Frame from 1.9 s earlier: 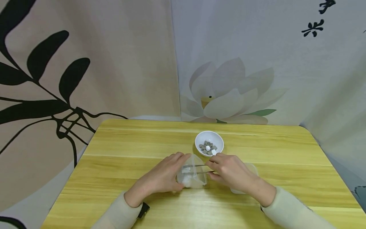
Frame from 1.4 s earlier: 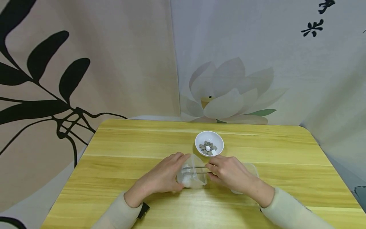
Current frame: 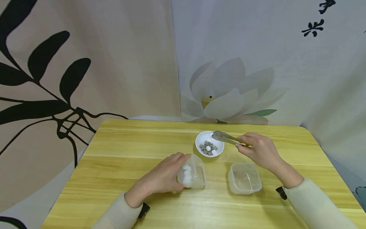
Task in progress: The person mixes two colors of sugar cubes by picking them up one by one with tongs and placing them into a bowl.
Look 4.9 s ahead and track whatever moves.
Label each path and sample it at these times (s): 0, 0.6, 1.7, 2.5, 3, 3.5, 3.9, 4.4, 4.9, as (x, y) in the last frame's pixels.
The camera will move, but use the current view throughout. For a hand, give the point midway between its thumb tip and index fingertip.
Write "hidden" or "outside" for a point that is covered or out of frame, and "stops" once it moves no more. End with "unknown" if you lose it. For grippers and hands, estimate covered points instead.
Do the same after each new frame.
metal tongs: (231, 139) (230, 143) (214, 164) (204, 166) (213, 166) (224, 160) (227, 147) (228, 145) (226, 150)
white sugar cube: (212, 135) (212, 147) stops
white sugar cube: hidden hidden hidden hidden (193, 165) (204, 158) (207, 144) stops
right hand: (234, 143) (233, 148) (213, 166) (206, 167) (213, 168) (226, 160) (230, 150) (231, 148) (230, 154)

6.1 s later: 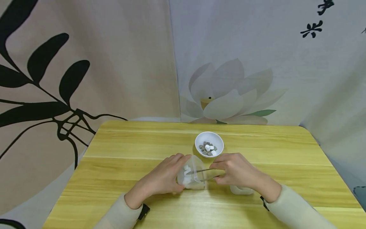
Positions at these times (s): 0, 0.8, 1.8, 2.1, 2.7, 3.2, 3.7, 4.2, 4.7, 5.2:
metal tongs: (209, 174) (206, 173) (216, 168) (223, 161) (232, 141) (233, 141) (227, 154) (215, 166) (207, 173) (206, 174)
white sugar cube: hidden hidden (193, 169) (201, 161) (213, 136) (211, 142) stops
right hand: (210, 174) (207, 174) (218, 168) (225, 161) (235, 145) (235, 146) (229, 156) (216, 167) (209, 173) (208, 174)

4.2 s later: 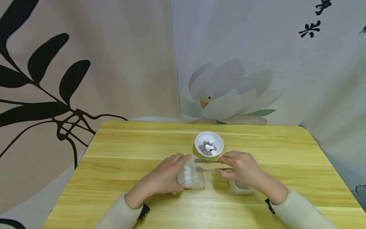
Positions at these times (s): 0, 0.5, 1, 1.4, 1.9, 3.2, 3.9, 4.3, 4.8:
metal tongs: (215, 165) (207, 173) (207, 173) (207, 174) (211, 172) (232, 141) (223, 155) (216, 166) (210, 174)
white sugar cube: hidden hidden hidden hidden (191, 174) (213, 144) stops
right hand: (216, 167) (209, 172) (209, 173) (209, 174) (212, 172) (235, 145) (228, 158) (218, 167) (212, 174)

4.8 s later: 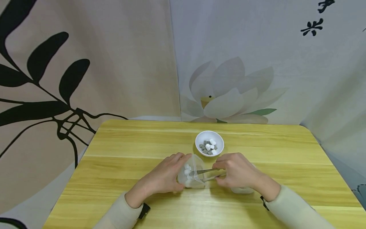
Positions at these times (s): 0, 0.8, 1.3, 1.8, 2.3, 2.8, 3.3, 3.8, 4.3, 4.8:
metal tongs: (210, 174) (209, 175) (209, 175) (210, 173) (206, 176) (215, 167) (230, 146) (235, 144) (229, 155) (218, 165)
white sugar cube: hidden hidden hidden hidden hidden (194, 169) (210, 144) (212, 144) (215, 144) (218, 144)
right hand: (213, 174) (211, 175) (213, 176) (212, 173) (209, 176) (219, 167) (233, 148) (238, 147) (233, 157) (220, 166)

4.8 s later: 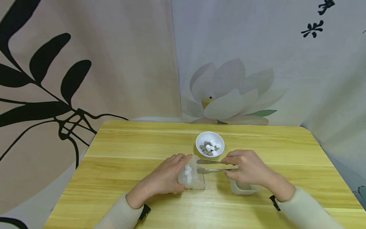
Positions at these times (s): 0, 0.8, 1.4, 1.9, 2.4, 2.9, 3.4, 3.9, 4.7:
metal tongs: (218, 166) (207, 171) (211, 167) (226, 163) (227, 142) (226, 141) (226, 151) (218, 165) (208, 169)
white sugar cube: hidden hidden (190, 167) (204, 160) (206, 137) (204, 142) stops
right hand: (220, 167) (210, 172) (213, 169) (229, 164) (230, 145) (228, 145) (230, 154) (221, 167) (211, 171)

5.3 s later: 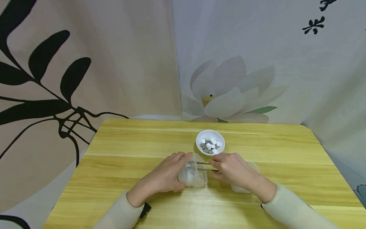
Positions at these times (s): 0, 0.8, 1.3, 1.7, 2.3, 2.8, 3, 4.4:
metal tongs: (207, 166) (225, 160) (231, 140) (231, 139) (229, 146) (223, 158) (219, 163) (210, 172)
white sugar cube: hidden (203, 155) (213, 134) (206, 137) stops
right hand: (211, 170) (227, 161) (236, 145) (234, 143) (233, 149) (226, 159) (223, 163) (212, 172)

